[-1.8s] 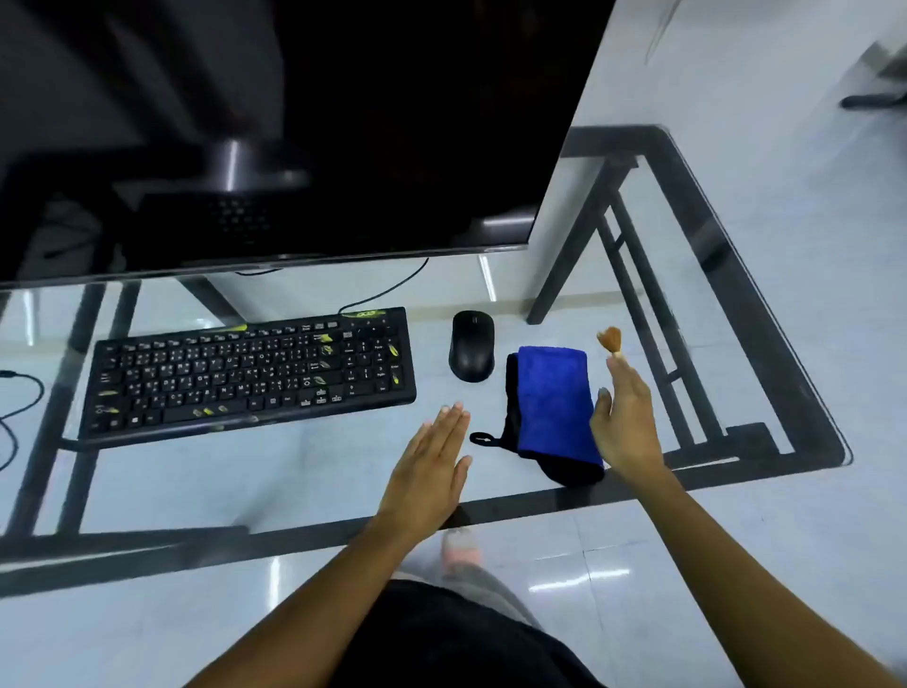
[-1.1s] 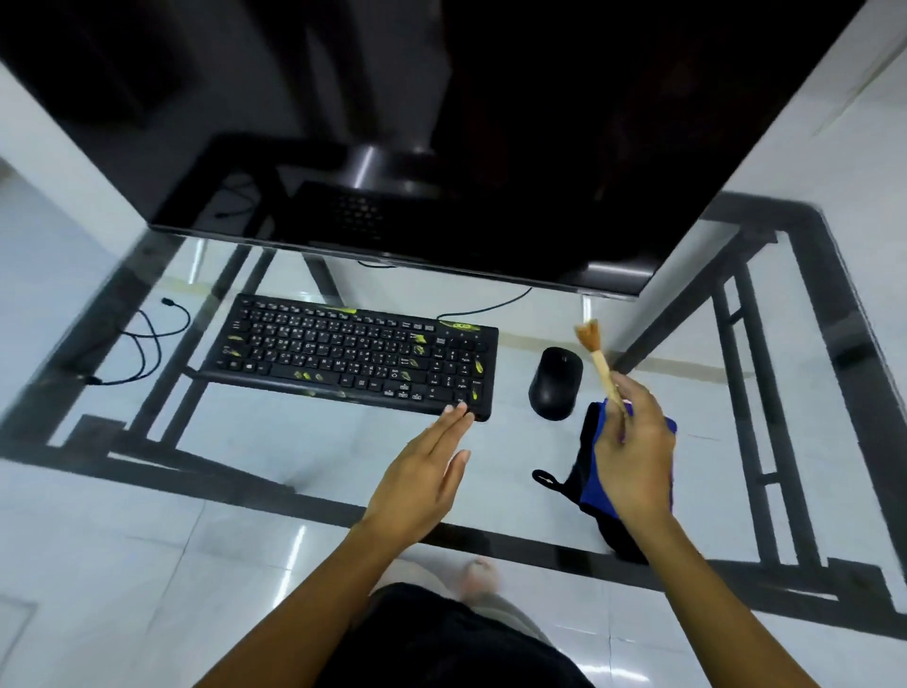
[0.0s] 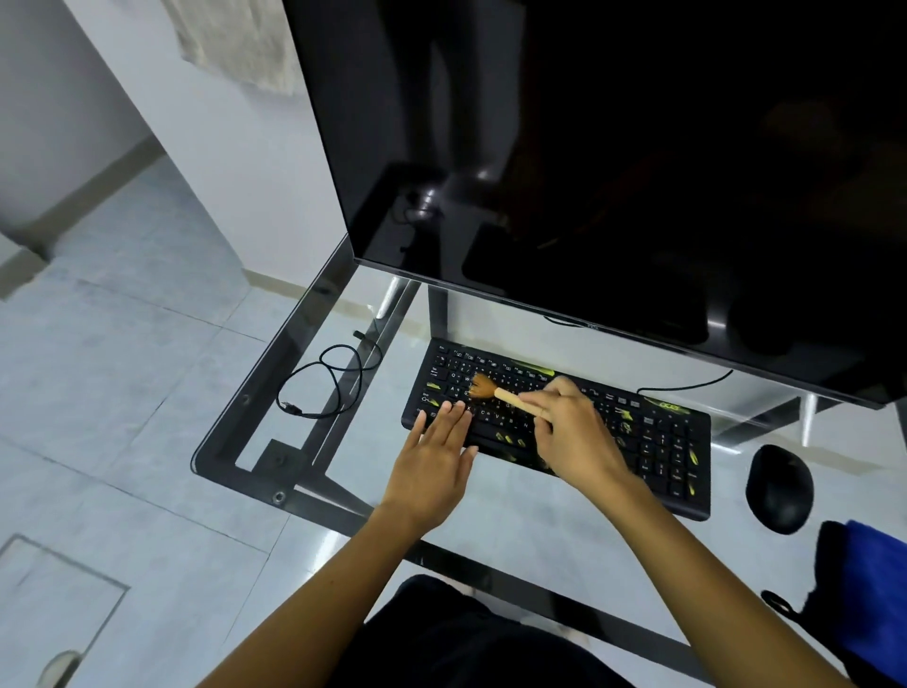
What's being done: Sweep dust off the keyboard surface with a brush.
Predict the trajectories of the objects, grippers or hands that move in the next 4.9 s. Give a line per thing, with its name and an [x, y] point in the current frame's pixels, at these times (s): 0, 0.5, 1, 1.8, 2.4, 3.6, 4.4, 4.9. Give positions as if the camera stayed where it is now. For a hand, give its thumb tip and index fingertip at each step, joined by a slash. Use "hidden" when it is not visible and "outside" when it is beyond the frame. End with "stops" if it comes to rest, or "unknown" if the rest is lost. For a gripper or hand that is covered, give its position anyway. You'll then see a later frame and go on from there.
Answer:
small wooden-handled brush: [513, 400] [492, 367] [481, 348] [486, 329] [498, 371] [483, 331] [486, 348] [509, 353]
right hand: [537, 414]/[519, 389] [488, 351]/[493, 355] [479, 346]/[476, 342] [482, 331]/[483, 328] [500, 372]/[499, 368] [490, 331]/[485, 324] [493, 342]/[489, 337] [521, 356]/[512, 348]

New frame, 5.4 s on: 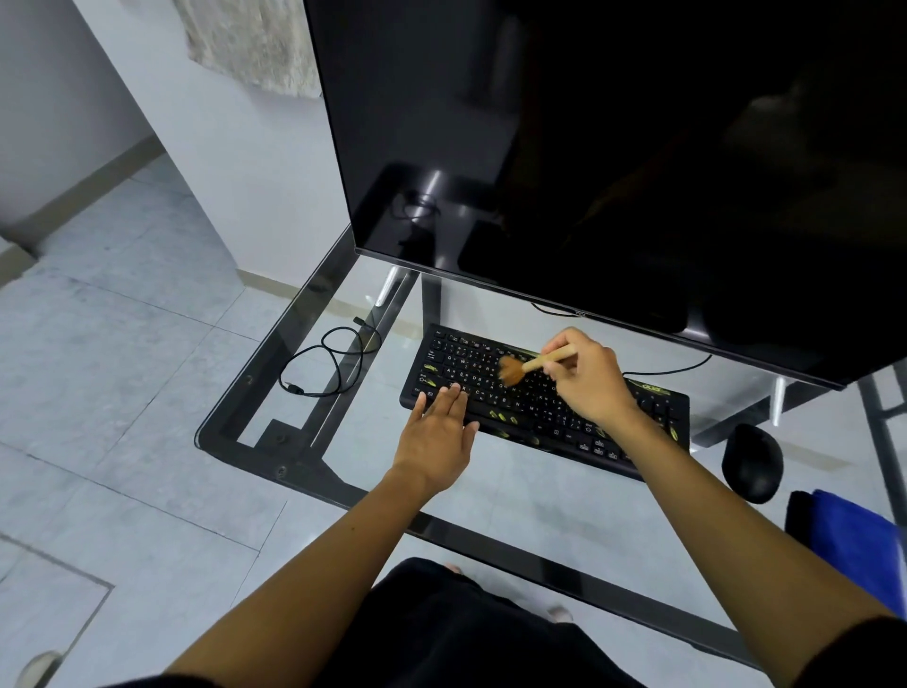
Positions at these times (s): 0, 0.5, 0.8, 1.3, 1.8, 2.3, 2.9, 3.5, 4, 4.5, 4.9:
small wooden-handled brush: [537, 362] [556, 390] [585, 379] [594, 374] [605, 358] [575, 348] [580, 383] [587, 335] [639, 381] [669, 412] [700, 384]
left hand: [473, 417]/[461, 384] [500, 417]/[489, 382] [519, 416]/[509, 382] [524, 420]/[514, 386] [590, 366]/[592, 338] [587, 353]/[584, 354] [582, 374]/[583, 376] [598, 343]/[599, 345] [641, 383]/[657, 382] [669, 400]/[673, 404] [713, 374]/[710, 389]
right hand: [546, 367]/[542, 359] [575, 389]/[575, 381] [597, 380]/[598, 372] [613, 372]/[610, 366] [606, 361]/[602, 363] [627, 391]/[631, 361] [632, 461]/[642, 416] [637, 466]/[648, 417] [665, 481]/[695, 426] stops

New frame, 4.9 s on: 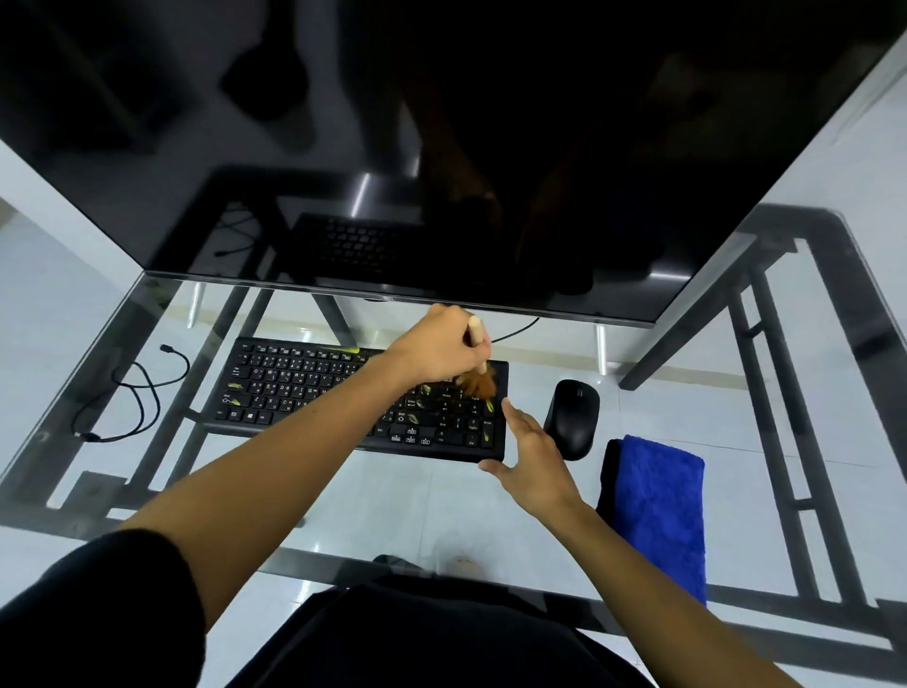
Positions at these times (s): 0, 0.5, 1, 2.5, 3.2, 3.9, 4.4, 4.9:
small wooden-handled brush: [479, 356] [495, 339] [431, 437] [265, 419] [178, 416] [96, 422] [66, 413] [119, 371]
left hand: [488, 343]/[491, 359] [497, 330]/[503, 336] [432, 420]/[436, 422] [283, 407]/[288, 406] [209, 404]/[214, 404] [136, 410]/[145, 408] [114, 397]/[121, 395] [156, 365]/[166, 362]
right hand: [481, 458]/[508, 396] [481, 458]/[507, 395] [480, 460]/[506, 396] [377, 444]/[370, 400] [370, 437]/[347, 384] [282, 422]/[285, 385] [285, 421]/[278, 385] [290, 421]/[279, 385]

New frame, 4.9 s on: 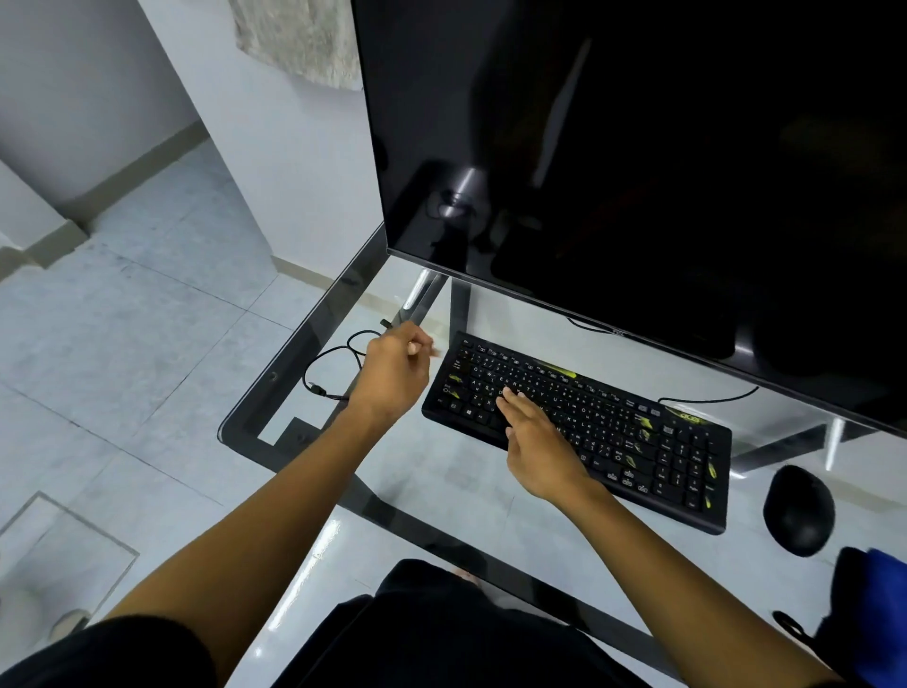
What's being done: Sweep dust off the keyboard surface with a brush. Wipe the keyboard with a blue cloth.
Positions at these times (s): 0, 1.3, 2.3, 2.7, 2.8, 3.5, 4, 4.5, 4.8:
small wooden-handled brush: [421, 349] [550, 373] [904, 508] [901, 505] [906, 506] [900, 518] stops
blue and black cloth: [872, 620] [872, 620] [872, 620] [872, 620] [876, 639] [903, 601] [637, 449] [536, 432] [507, 386]
left hand: [422, 346]/[428, 345] [557, 396]/[551, 390] outside outside outside/[903, 512] outside/[890, 504] [668, 412]/[655, 408] [462, 371]/[500, 399] [423, 400]/[422, 381]
right hand: [513, 431]/[502, 391] [608, 438]/[605, 397] outside outside outside outside [670, 417]/[670, 385] [516, 418]/[525, 369] [481, 403]/[473, 341]

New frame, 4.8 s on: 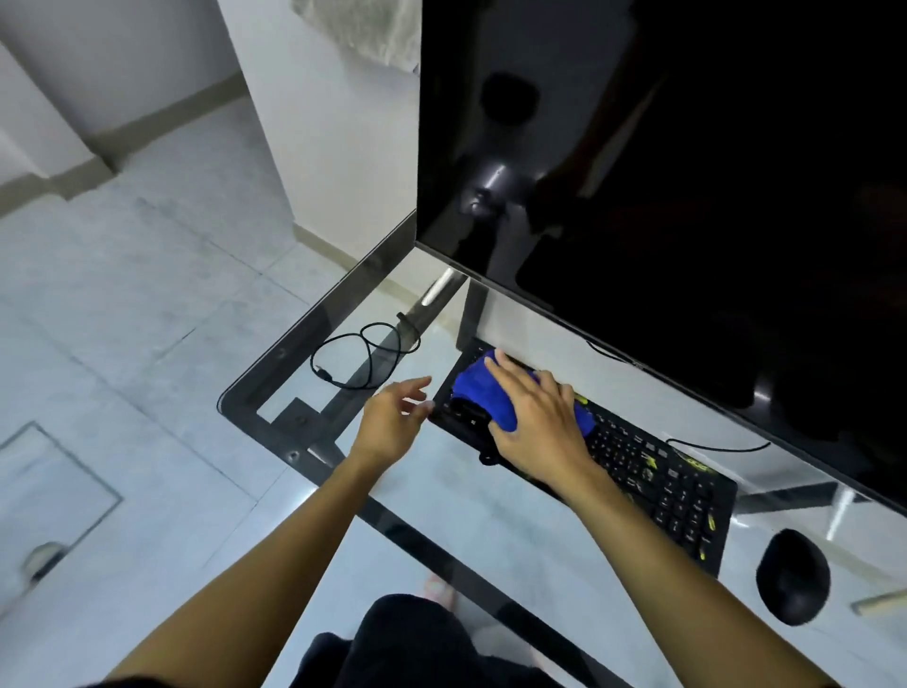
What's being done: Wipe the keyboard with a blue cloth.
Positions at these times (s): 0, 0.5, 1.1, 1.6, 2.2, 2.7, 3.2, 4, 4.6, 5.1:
blue and black cloth: [517, 403] [512, 429] [537, 435] [538, 460] [482, 410] [593, 495] [535, 486] [545, 501] [581, 527] [643, 565]
left hand: [430, 403]/[431, 383] [429, 409]/[436, 387] [430, 410]/[437, 390] [431, 409]/[436, 389] [413, 415]/[434, 398] [433, 408]/[435, 391] [471, 409]/[479, 380] [462, 407]/[473, 375] [465, 404]/[474, 368] [460, 406]/[483, 380]
right hand: [489, 417]/[490, 352] [504, 443]/[473, 385] [520, 446]/[495, 384] [531, 480]/[506, 411] [475, 432]/[454, 367] [583, 513]/[563, 438] [536, 505]/[518, 424] [541, 518]/[528, 440] [569, 542]/[549, 461] [645, 638]/[598, 541]

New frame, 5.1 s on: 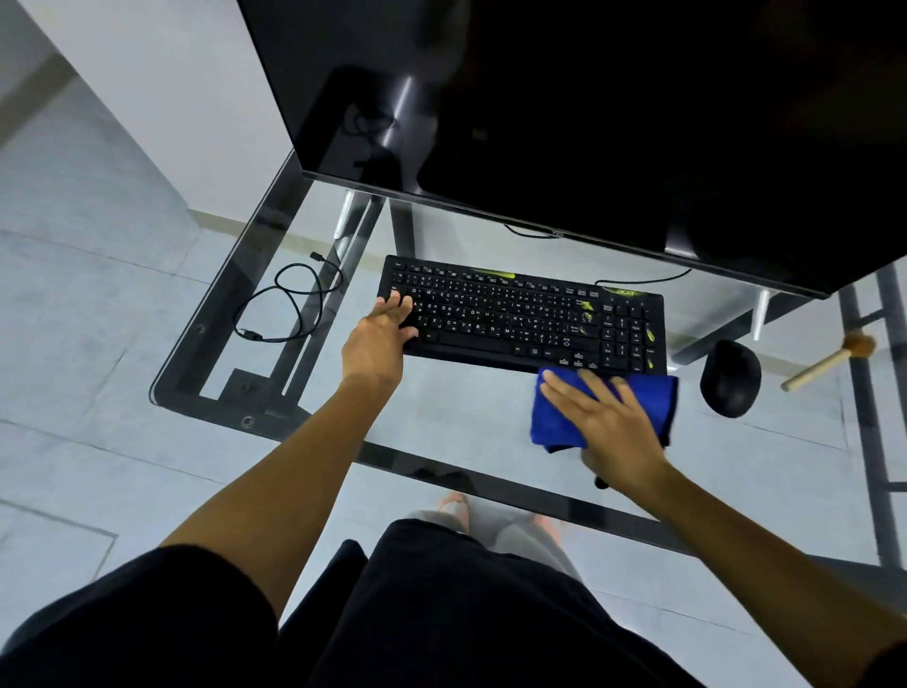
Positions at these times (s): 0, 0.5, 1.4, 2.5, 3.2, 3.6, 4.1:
blue and black cloth: [602, 410] [536, 399] [607, 403] [702, 408] [701, 394] [730, 410] [727, 415]
left hand: [399, 322]/[415, 291] [405, 328]/[406, 294] [528, 351]/[538, 310] [554, 362]/[577, 318] [554, 368]/[583, 326] stops
right hand: [617, 468]/[560, 404] [535, 407]/[483, 357] [598, 417]/[583, 347] [674, 428]/[680, 358] [678, 409]/[655, 351] [702, 421]/[679, 367] [700, 432]/[681, 376]

